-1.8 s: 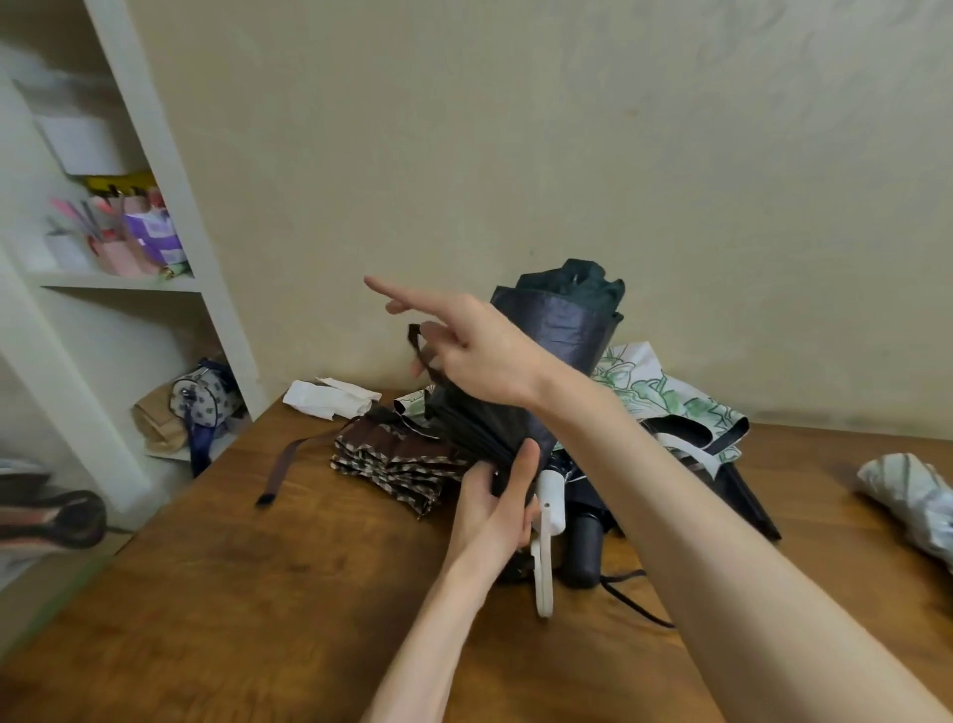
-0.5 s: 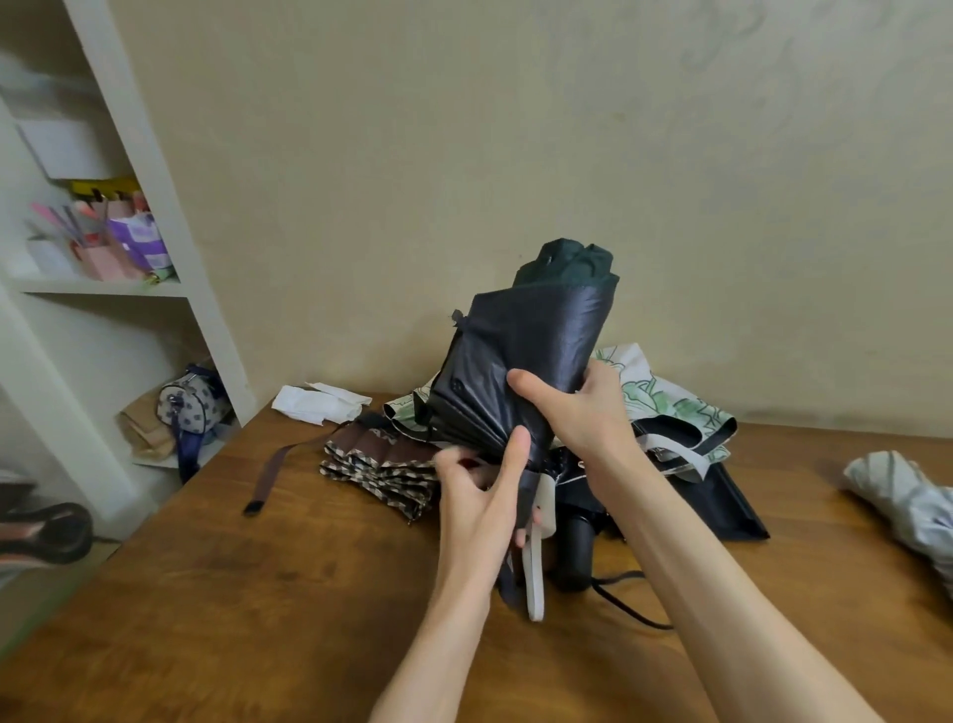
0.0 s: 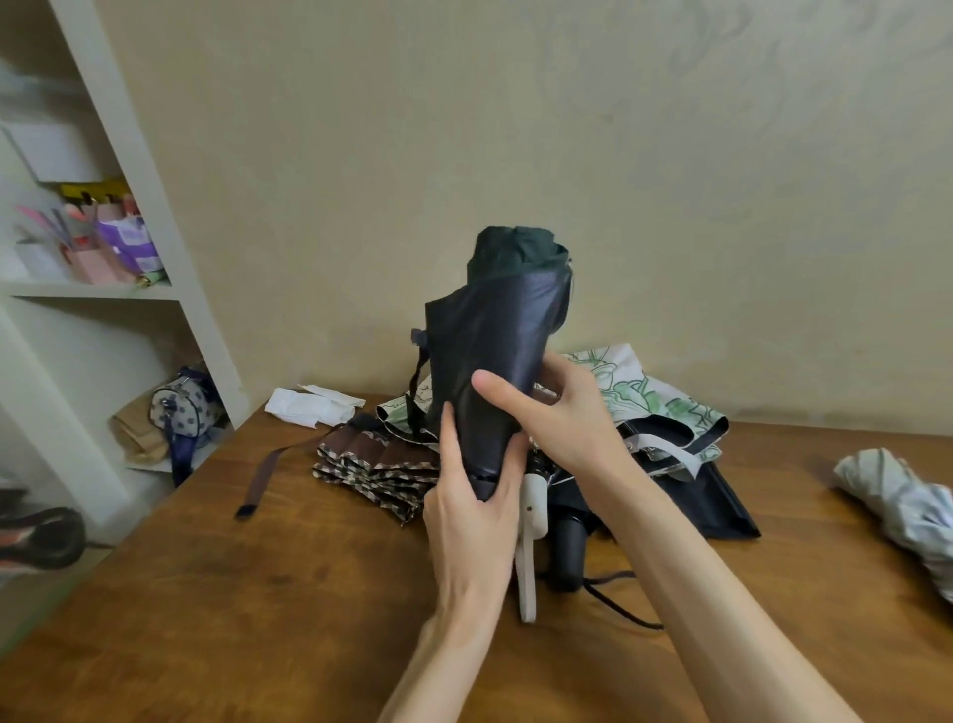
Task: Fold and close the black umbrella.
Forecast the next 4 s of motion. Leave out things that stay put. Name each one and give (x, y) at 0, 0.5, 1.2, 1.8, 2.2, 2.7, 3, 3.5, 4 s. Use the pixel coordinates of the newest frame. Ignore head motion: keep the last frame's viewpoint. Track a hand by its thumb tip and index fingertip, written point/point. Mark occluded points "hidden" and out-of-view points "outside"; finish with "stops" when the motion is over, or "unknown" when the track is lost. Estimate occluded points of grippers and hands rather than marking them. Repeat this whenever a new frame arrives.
black folding umbrella with dark green top: (499, 346) (471, 347) (457, 371) (459, 375) (462, 370) (437, 362) (420, 360) (440, 363) (482, 364)
left hand: (520, 440)/(450, 394) (427, 417)/(450, 461) (432, 423)/(401, 397) (417, 422)/(393, 403) (418, 423)/(421, 415) (404, 424)/(412, 414) (394, 423)/(404, 415) (421, 429)/(415, 411) (476, 434)/(465, 425)
right hand: (479, 374)/(490, 363) (589, 366)/(598, 343) (588, 392)/(607, 404) (588, 404)/(582, 405) (575, 427)/(579, 415) (555, 394)/(572, 380) (540, 419)/(543, 424) (514, 411)/(539, 446) (517, 392)/(498, 345)

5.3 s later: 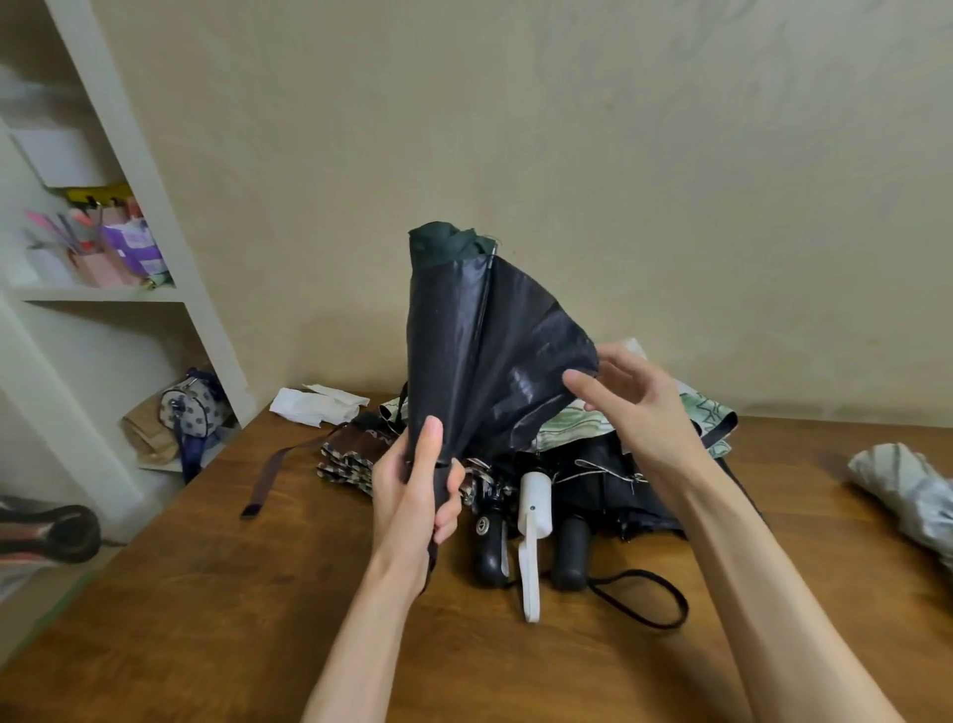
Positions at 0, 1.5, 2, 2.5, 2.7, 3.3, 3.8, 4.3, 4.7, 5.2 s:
black folding umbrella with dark green top: (465, 347) (421, 350) (401, 353) (405, 345) (401, 346) (459, 356) (480, 360) (492, 352) (484, 361) (433, 355)
left hand: (437, 422)/(450, 456) (403, 418)/(422, 427) (393, 419)/(411, 425) (404, 422)/(418, 426) (399, 421)/(411, 419) (469, 427)/(412, 390) (521, 452)/(455, 392) (472, 441)/(487, 425) (452, 433)/(444, 395) (399, 421)/(383, 388)
right hand: (566, 374)/(563, 364) (525, 422)/(560, 336) (543, 408)/(546, 405) (547, 409)/(545, 387) (538, 399)/(535, 400) (545, 392)/(536, 397) (535, 372)/(486, 371) (472, 432)/(465, 387) (495, 444)/(513, 441) (515, 411)/(500, 416)

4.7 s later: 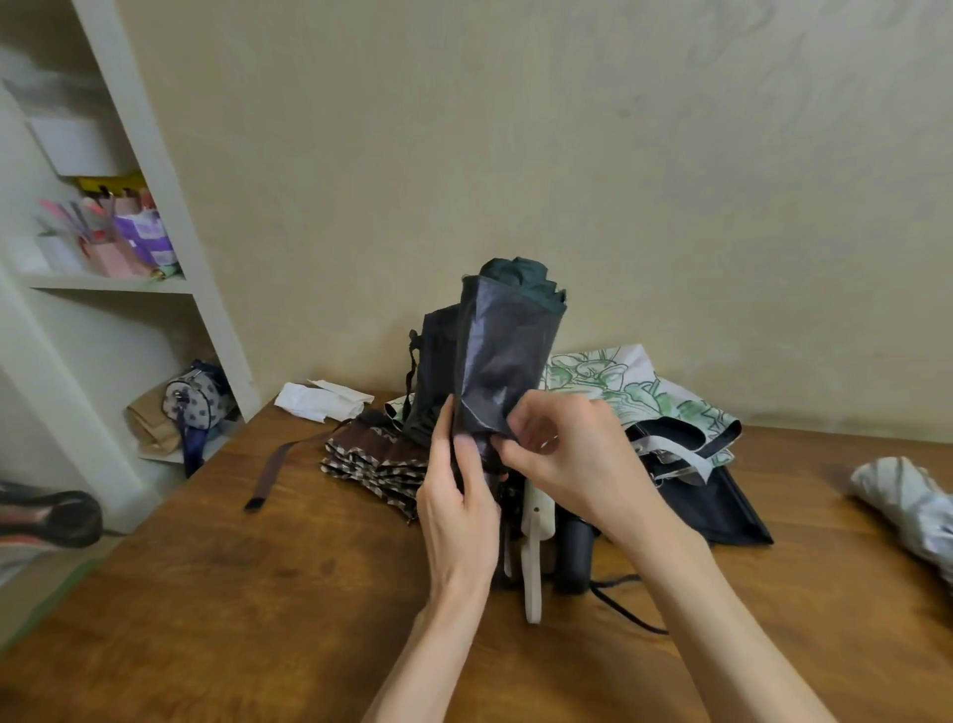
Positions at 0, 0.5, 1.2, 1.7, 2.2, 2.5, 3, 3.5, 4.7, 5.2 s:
black folding umbrella with dark green top: (494, 362) (444, 355) (437, 354) (465, 357) (475, 368) (491, 371) (524, 361) (536, 356) (499, 356) (479, 377)
left hand: (460, 432)/(453, 395) (408, 419)/(393, 386) (410, 423)/(391, 391) (428, 426)/(405, 390) (536, 465)/(448, 393) (507, 443)/(491, 419) (540, 462)/(487, 390) (531, 445)/(495, 384) (485, 423)/(466, 406) (462, 423)/(450, 413)
right hand: (502, 445)/(521, 442) (522, 412)/(508, 418) (552, 402)/(543, 393) (599, 379)/(593, 385) (557, 342)/(554, 357) (512, 362)/(483, 338) (492, 366)/(601, 310) (519, 381)/(521, 386) (592, 374)/(599, 373) (602, 404)/(592, 406)

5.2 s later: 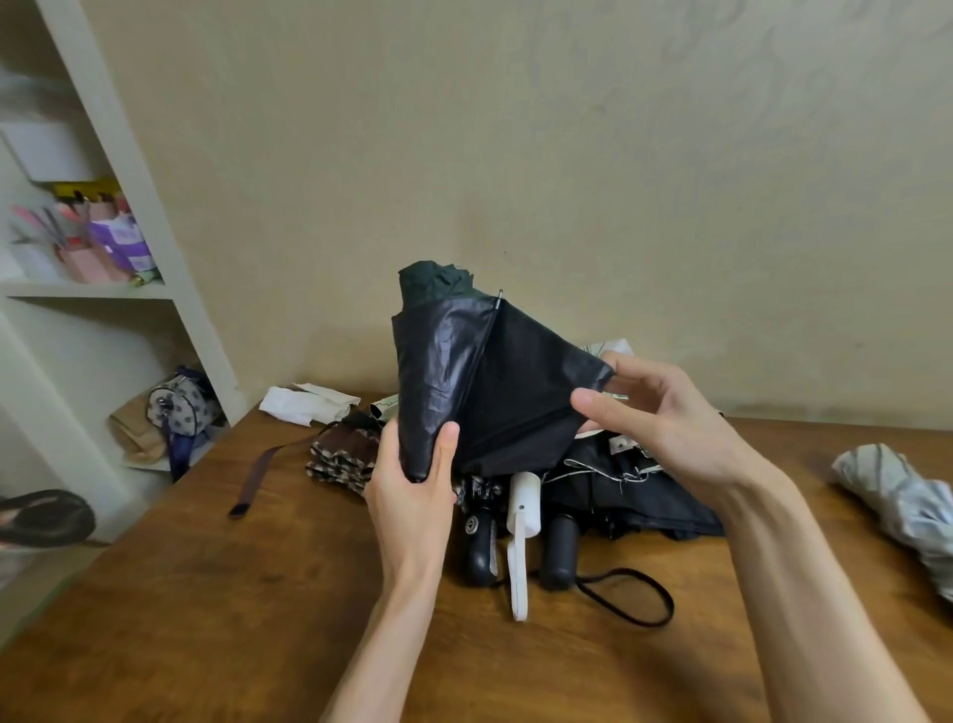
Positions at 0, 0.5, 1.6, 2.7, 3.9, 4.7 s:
black folding umbrella with dark green top: (459, 376) (436, 370) (383, 362) (376, 365) (426, 366) (454, 374)
left hand: (443, 423)/(432, 413) (400, 420)/(398, 404) (365, 422)/(376, 415) (358, 423)/(373, 416) (410, 424)/(408, 410) (436, 427)/(436, 411)
right hand: (581, 400)/(571, 402) (538, 413)/(563, 372) (514, 407)/(549, 373) (523, 416)/(531, 361) (564, 363)/(545, 358) (598, 349)/(586, 387)

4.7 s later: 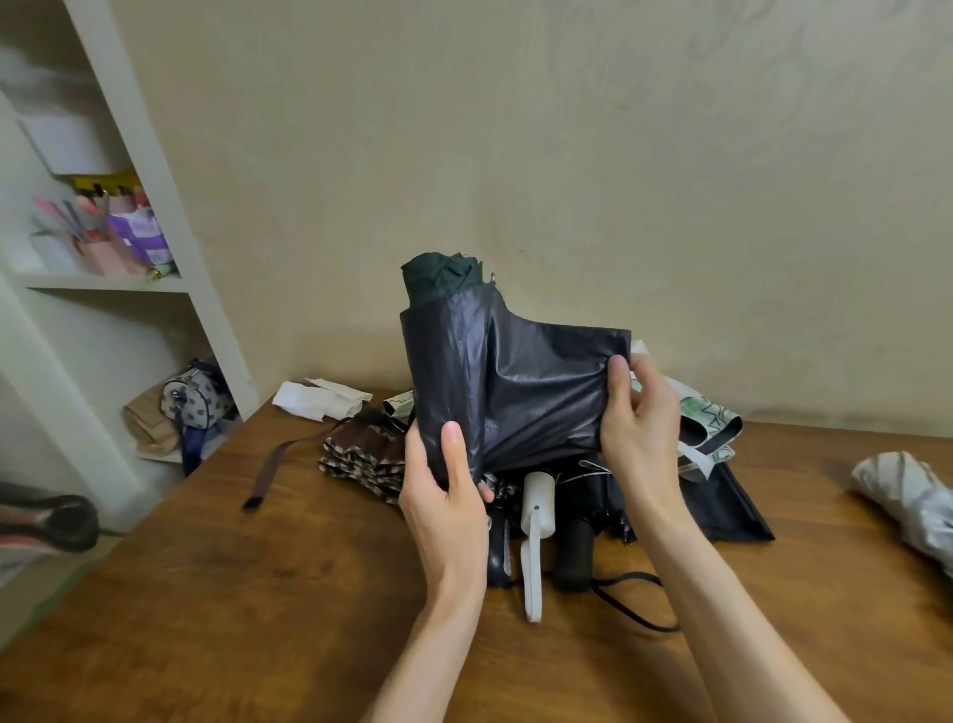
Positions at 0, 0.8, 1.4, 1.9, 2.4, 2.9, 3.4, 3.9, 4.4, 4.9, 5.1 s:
black folding umbrella with dark green top: (472, 373) (471, 372) (433, 371) (486, 375) (493, 369) (550, 367) (486, 361) (464, 358) (467, 372) (483, 376) (486, 377)
left hand: (454, 425)/(454, 409) (445, 427)/(444, 418) (410, 424)/(395, 402) (546, 468)/(463, 395) (466, 439)/(495, 453) (496, 439)/(495, 382) (498, 430)/(489, 415) (467, 418)/(447, 394) (449, 419)/(432, 393) (453, 425)/(432, 396) (459, 421)/(427, 387)
right hand: (618, 350)/(604, 387) (628, 347)/(615, 349) (551, 402)/(535, 396) (524, 388)/(512, 402) (517, 379)/(553, 374) (520, 378)/(536, 366) (566, 372)/(549, 348) (579, 380)/(569, 373) (543, 360)/(521, 378) (574, 360)/(568, 379) (589, 350)/(577, 362)

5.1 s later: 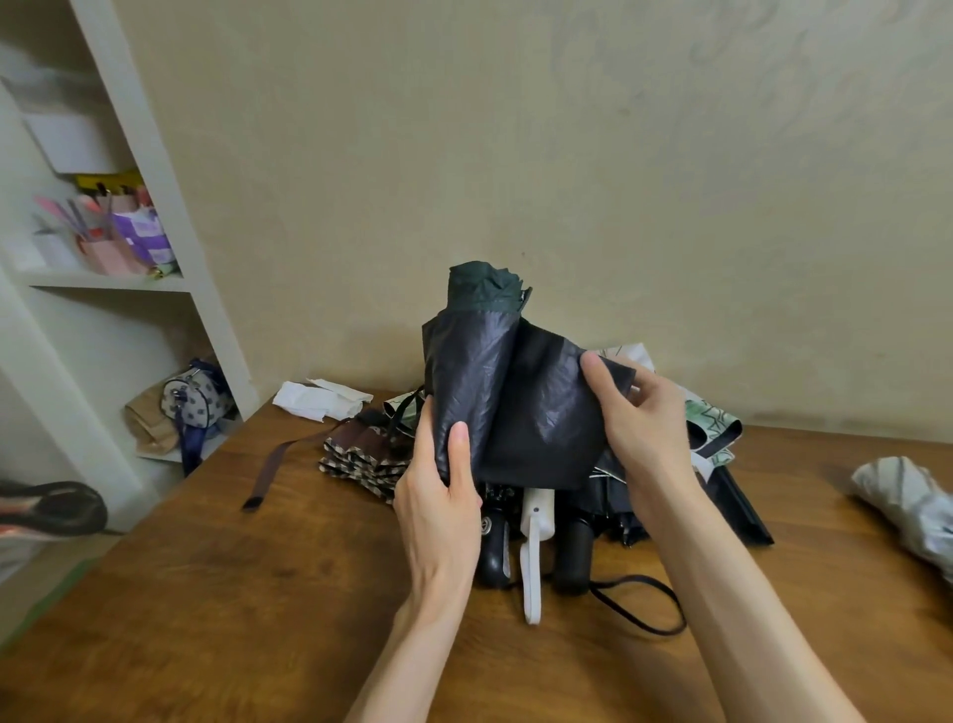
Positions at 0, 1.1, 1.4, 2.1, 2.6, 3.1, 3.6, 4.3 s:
black folding umbrella with dark green top: (487, 379) (490, 376) (524, 372) (553, 372) (547, 374) (501, 373) (474, 388) (449, 385)
left hand: (459, 423)/(428, 388) (470, 433)/(490, 470) (475, 436)/(441, 383) (559, 461)/(489, 389) (551, 448)/(496, 390) (511, 426)/(474, 395) (485, 429)/(440, 399) (464, 421)/(418, 398)
right hand: (590, 353)/(578, 365) (517, 391)/(499, 376) (510, 384)/(534, 374) (520, 383)/(536, 373) (517, 385)/(524, 382) (606, 351)/(608, 339) (581, 385)/(584, 377) (576, 365)/(584, 349)

